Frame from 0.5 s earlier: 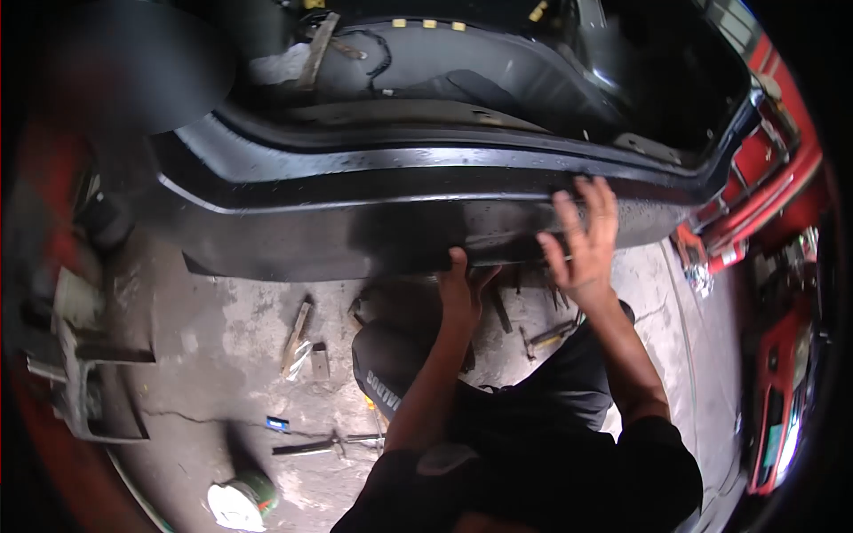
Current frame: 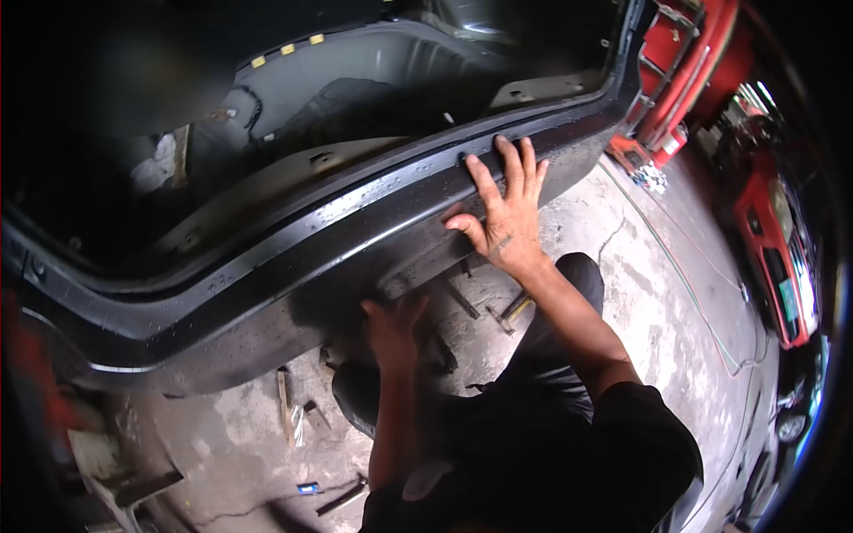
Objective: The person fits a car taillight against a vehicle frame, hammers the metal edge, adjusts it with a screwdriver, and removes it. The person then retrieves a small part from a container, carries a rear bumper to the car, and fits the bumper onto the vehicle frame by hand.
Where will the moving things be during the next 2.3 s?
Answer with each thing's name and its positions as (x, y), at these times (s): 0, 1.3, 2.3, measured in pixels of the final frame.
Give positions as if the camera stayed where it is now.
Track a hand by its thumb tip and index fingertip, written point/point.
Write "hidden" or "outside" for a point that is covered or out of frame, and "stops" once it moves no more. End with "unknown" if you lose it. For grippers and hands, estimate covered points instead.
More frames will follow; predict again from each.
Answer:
black rear bumper: (393, 260) (506, 185) (529, 196)
left hand: (363, 302)/(377, 281) (355, 355)/(322, 356) (402, 254)/(355, 164)
right hand: (445, 227)/(464, 157) (496, 200)/(520, 118) (618, 154)/(625, 151)

